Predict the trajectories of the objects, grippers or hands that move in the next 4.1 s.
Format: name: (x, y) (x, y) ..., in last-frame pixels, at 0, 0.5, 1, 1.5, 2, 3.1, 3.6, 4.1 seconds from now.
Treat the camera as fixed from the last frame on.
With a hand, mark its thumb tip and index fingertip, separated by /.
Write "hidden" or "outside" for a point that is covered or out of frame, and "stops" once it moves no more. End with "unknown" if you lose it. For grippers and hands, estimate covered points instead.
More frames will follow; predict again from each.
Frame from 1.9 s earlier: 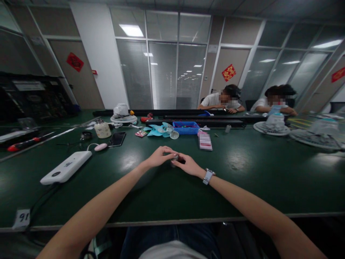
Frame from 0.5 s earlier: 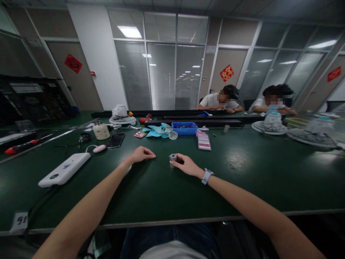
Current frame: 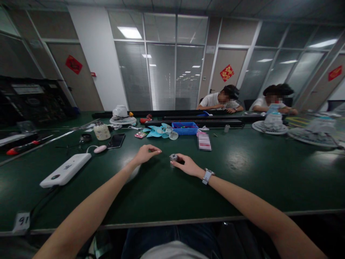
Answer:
left hand: (162, 152)/(161, 152) (173, 154)/(175, 154) (175, 156)/(177, 155) (175, 155)/(174, 156) (175, 155)/(176, 155) (175, 155)/(175, 156) (175, 154)/(176, 155) (174, 151)/(175, 153)

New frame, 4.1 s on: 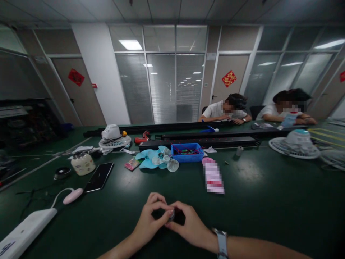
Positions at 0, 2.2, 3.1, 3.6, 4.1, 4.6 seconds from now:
small cylindrical metal motor: (171, 215) hidden (173, 199) stops
left hand: (170, 211)/(172, 213) (171, 199)/(174, 199) (173, 195)/(171, 197) stops
right hand: (164, 226)/(165, 214) (168, 212)/(169, 206) (167, 209)/(170, 199) (167, 209)/(170, 198) (168, 208)/(170, 200) (171, 203)/(170, 204)

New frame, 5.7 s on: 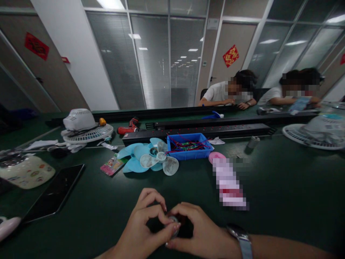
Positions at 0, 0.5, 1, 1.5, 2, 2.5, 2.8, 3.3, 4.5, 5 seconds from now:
left hand: (173, 221)/(168, 230) (173, 228)/(176, 230) (174, 222)/(166, 232) (173, 224)/(171, 232) (173, 226)/(177, 230) (174, 225)/(169, 232) (172, 227)/(179, 228) (174, 224)/(168, 232) (173, 229)/(175, 230) (174, 228)/(181, 229)

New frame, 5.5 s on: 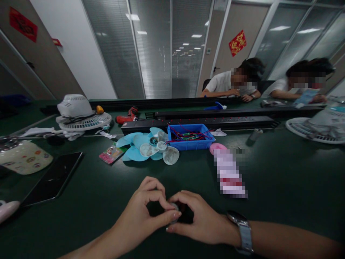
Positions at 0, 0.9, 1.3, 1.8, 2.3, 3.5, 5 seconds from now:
left hand: (177, 212)/(171, 216) (176, 212)/(173, 216) (174, 214)/(178, 215) (173, 206)/(173, 207) (156, 200)/(155, 195) (170, 208)/(175, 209) (175, 208)/(177, 211)

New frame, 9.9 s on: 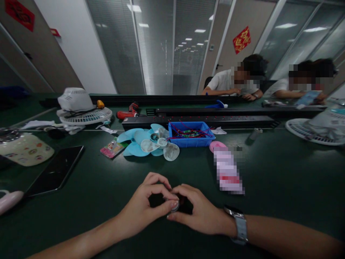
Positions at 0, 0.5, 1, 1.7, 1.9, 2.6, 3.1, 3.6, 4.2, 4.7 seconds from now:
left hand: (175, 203)/(176, 203) (175, 203)/(176, 205) (172, 200)/(175, 203) (170, 199)/(172, 200) (169, 199)/(172, 197) (143, 188)/(147, 185) (147, 199)/(148, 190) (172, 192)/(176, 192) (175, 201)/(179, 202) (176, 205)/(179, 203)

